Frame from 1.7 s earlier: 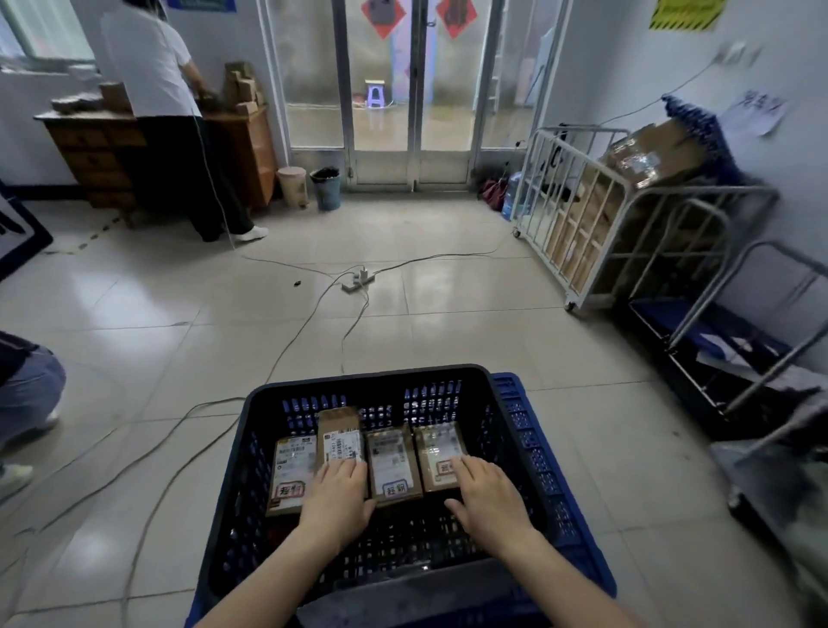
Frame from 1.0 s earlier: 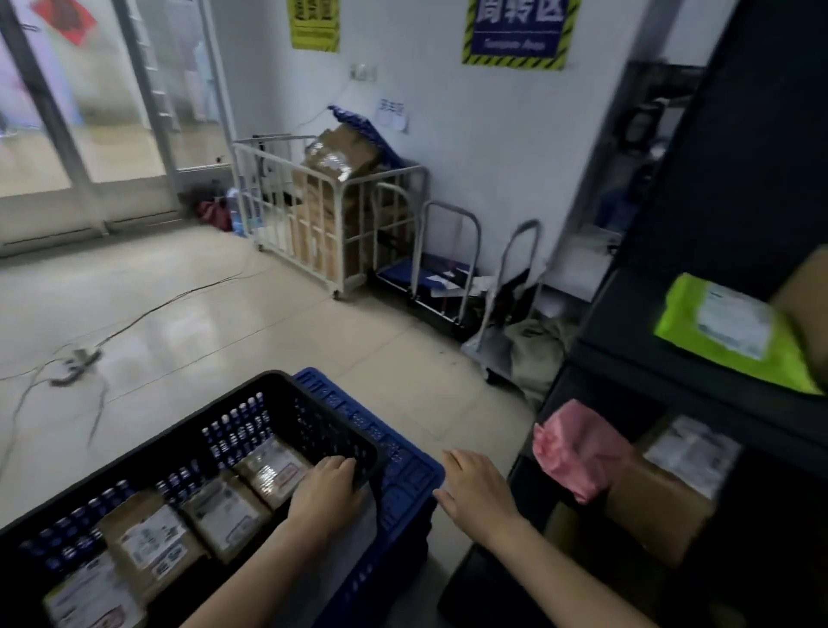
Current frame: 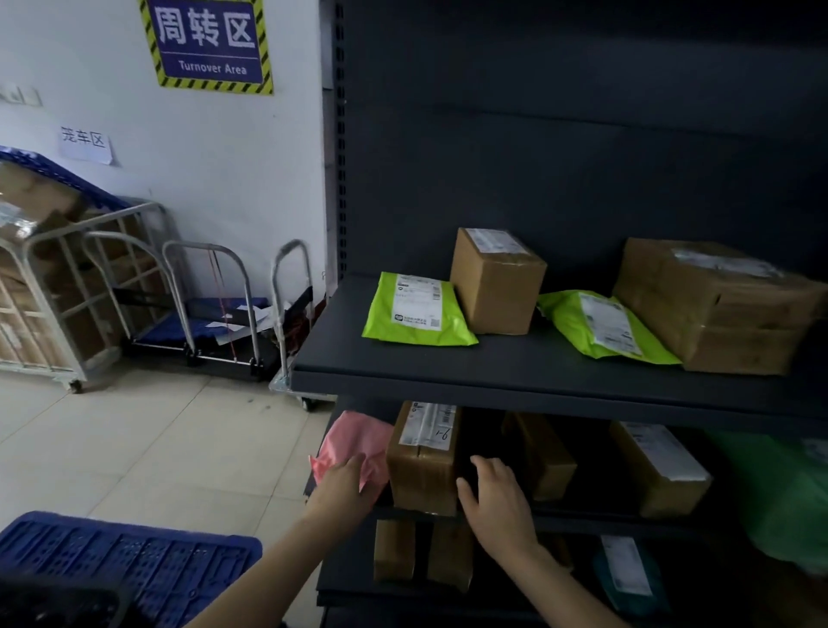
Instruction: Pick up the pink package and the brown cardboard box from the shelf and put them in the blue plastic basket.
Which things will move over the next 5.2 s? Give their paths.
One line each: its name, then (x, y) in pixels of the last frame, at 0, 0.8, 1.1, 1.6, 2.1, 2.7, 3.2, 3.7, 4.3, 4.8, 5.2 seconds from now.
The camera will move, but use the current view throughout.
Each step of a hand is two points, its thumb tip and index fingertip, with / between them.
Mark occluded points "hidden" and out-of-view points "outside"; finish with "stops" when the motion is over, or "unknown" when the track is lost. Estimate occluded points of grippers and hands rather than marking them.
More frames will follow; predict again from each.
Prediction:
pink mailer with red-stamped label: (353, 447) (353, 447) (353, 447) (361, 453) (381, 461) (377, 450) (393, 460) (387, 469) (394, 465) (380, 462) (374, 474)
brown box with handwritten number on label: (426, 456) (470, 469) (475, 471) (471, 462) stops
small flat brown box with red-stamped label: (540, 454) (540, 454) (540, 454) (540, 454) (540, 454) (547, 455) (546, 460) (543, 468) (539, 467) (529, 469) (531, 475)
left hand: (374, 470)/(361, 449) (456, 490)/(439, 471) (459, 487)/(445, 473) (373, 456)/(344, 435) (380, 476)/(340, 483) (375, 464)/(356, 446) (399, 497)/(399, 462) (375, 484)/(346, 475) (390, 487)/(385, 487) (370, 486)/(369, 485) (364, 503)/(364, 504)
right hand: (458, 470)/(469, 444) (491, 492)/(489, 473) (474, 501)/(490, 471) (474, 469)/(489, 453) (489, 480)/(513, 458) (537, 498)/(552, 467) (538, 484)/(549, 461) (535, 497)/(550, 472) (522, 548)/(534, 490) (523, 551)/(525, 500) (538, 554)/(553, 514)

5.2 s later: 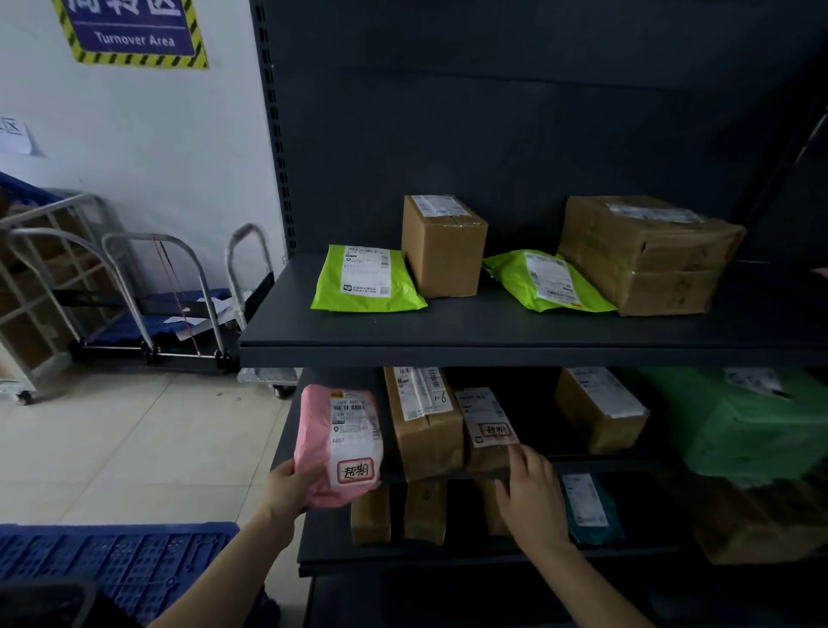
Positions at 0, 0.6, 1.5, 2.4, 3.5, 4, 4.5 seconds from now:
pink mailer with red-stamped label: (338, 444) (332, 439) (341, 451) (322, 465) outside outside outside
small flat brown box with red-stamped label: (486, 427) (485, 423) (479, 434) (505, 446) (27, 613) outside outside
left hand: (327, 470)/(328, 472) (326, 464)/(326, 463) (338, 473)/(339, 471) (329, 528)/(321, 513) outside outside outside
right hand: (496, 498)/(509, 461) (484, 438)/(503, 423) (489, 440)/(499, 433) (535, 464)/(534, 436) (106, 597)/(102, 560) outside outside

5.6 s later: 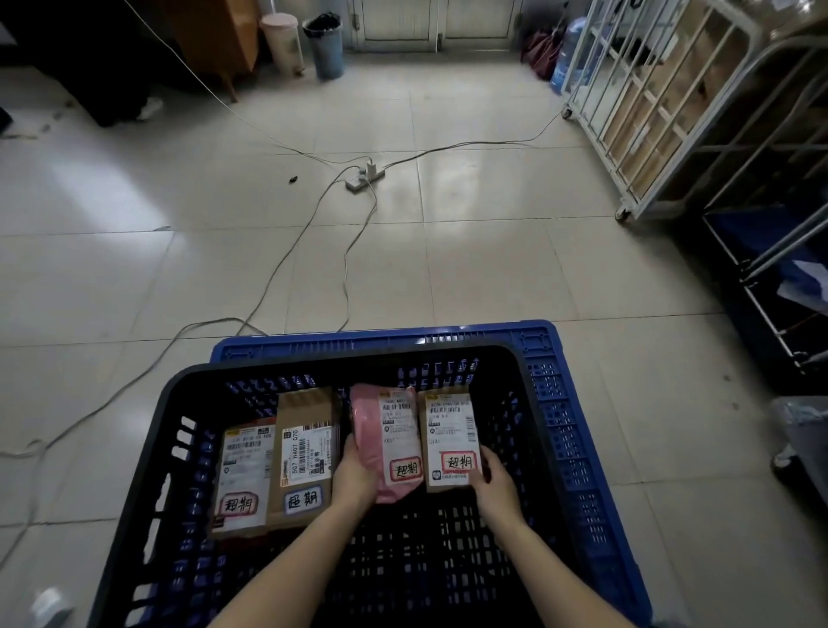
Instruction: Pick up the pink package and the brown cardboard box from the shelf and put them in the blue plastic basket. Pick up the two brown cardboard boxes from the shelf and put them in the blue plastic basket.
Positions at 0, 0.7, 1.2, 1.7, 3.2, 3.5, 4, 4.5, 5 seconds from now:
small flat brown box with red-stamped label: (450, 439) (452, 439) (444, 458) (444, 458) hidden hidden hidden hidden hidden
left hand: (375, 454)/(362, 438) (391, 464)/(367, 404) (383, 546)/(383, 452) outside unknown
right hand: (472, 467)/(475, 445) (468, 470)/(487, 431) (461, 600)/(525, 534) outside unknown

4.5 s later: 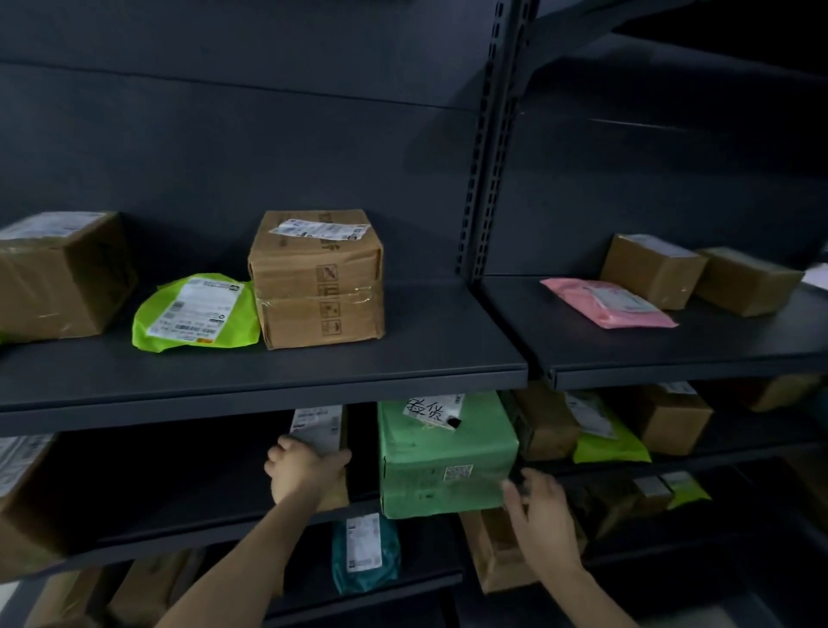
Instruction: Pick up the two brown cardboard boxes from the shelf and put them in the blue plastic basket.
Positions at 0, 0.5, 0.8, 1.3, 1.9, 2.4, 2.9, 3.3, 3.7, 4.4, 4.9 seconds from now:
small brown box with long white label: (318, 453) (328, 461) (276, 482) (200, 480) (178, 473) (176, 475) (176, 475) (176, 475) hidden hidden hidden
large green box: (446, 453) (428, 453) (382, 464) (325, 467) (312, 463) (297, 457) stops
left hand: (349, 451)/(282, 441) (360, 476)/(294, 459) (308, 502)/(238, 492) (233, 488)/(161, 491) (210, 474)/(138, 472) (200, 472)/(136, 456) (372, 521)/(318, 481) (532, 542)/(487, 485) (579, 504)/(538, 456) (546, 445)/(509, 430) (548, 418)/(521, 428)
right hand: (506, 482)/(519, 473) (476, 438)/(484, 424) (439, 459)/(449, 435) (362, 455)/(389, 429) (339, 442)/(364, 422) (361, 467)/(389, 431) (508, 515)/(518, 460) (654, 543)/(656, 480) (693, 516)/(693, 467) (640, 464)/(641, 445) (633, 450)/(615, 431)

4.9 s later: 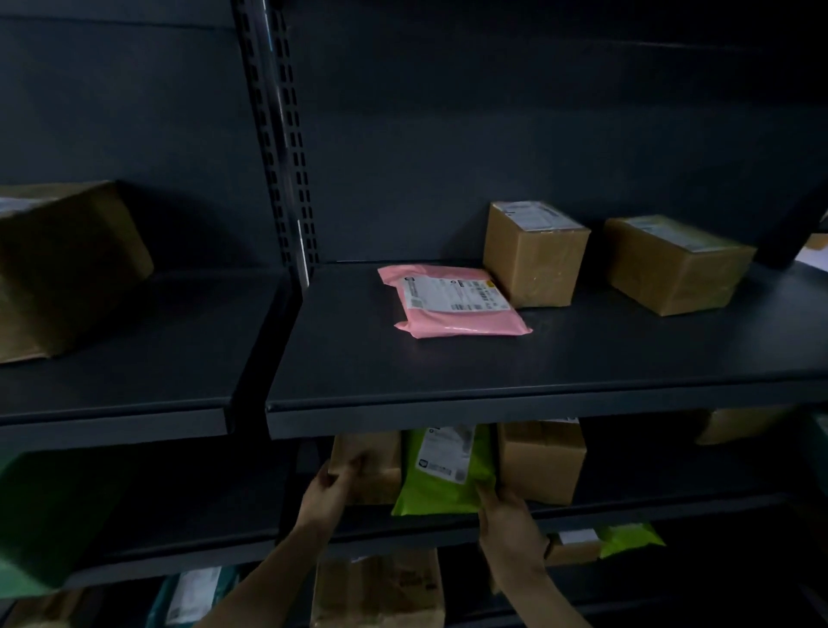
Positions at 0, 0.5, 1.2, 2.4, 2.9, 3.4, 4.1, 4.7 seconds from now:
narrow brown box with red-stamped label: (366, 467) (381, 474) (343, 490) (483, 457) (556, 496) (586, 523) (547, 521) (464, 524)
lime green mailer with white label: (445, 470) (453, 480) (445, 486) (402, 480) (351, 467) stops
long brown box with small white label: (541, 460) (541, 460) (541, 460) (548, 453) (604, 470) (636, 474) (608, 479) (537, 478)
left hand: (363, 457)/(348, 465) (379, 491)/(349, 465) (372, 525)/(292, 486) (517, 473)/(442, 438) (596, 530)/(493, 483) (632, 567)/(519, 520) (592, 563)/(478, 521) (505, 555)/(396, 530)
right hand: (490, 501)/(478, 472) (484, 522)/(481, 511) (492, 527)/(482, 512) (577, 453)/(570, 454) (647, 490)/(648, 479) (696, 544)/(695, 514) (652, 512)/(655, 474) (554, 496)/(564, 443)

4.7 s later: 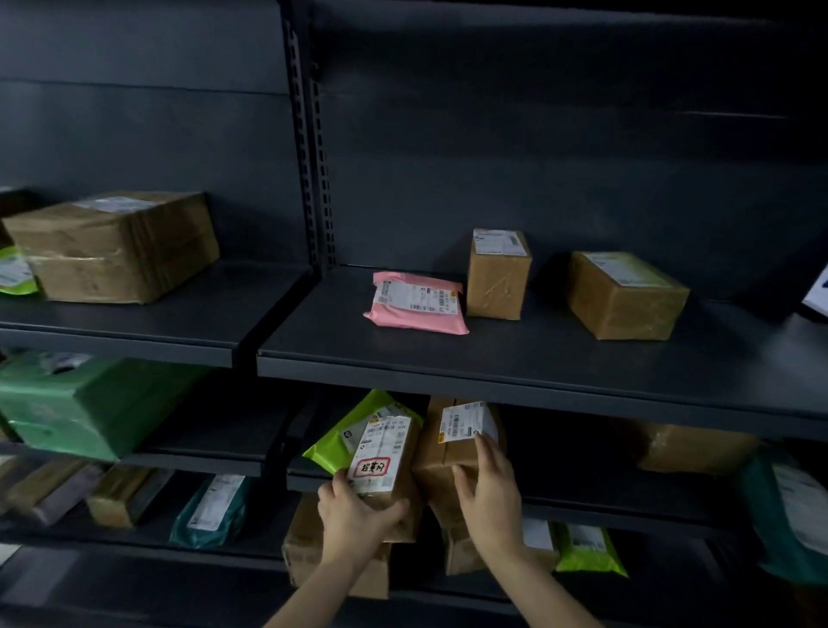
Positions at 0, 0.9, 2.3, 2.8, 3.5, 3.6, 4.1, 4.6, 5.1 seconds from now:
narrow brown box with red-stamped label: (384, 470) (376, 461) (469, 496) (640, 535) (629, 460) (625, 456) (614, 446) (619, 444) (619, 469)
long brown box with small white label: (457, 453) (482, 448) stops
wide brown box wrapped in glossy tape: (692, 448) (692, 448) (692, 448) (692, 448) (692, 448) (692, 448) (692, 448) (681, 433) (696, 463)
left hand: (407, 498)/(337, 466) (399, 489)/(334, 450) (502, 553)/(406, 482) (685, 591)/(570, 508) (666, 490)/(578, 443) (661, 484)/(577, 438) (639, 479)/(570, 435) (649, 470)/(586, 422) (646, 499)/(596, 445)
right hand: (455, 462)/(478, 426) (465, 485)/(438, 450) (592, 559)/(621, 499) (780, 604)/(798, 540) (780, 517)/(795, 493) (770, 504)/(785, 484) (755, 473)/(776, 455) (728, 458)/(739, 431) (740, 487)/(746, 462)

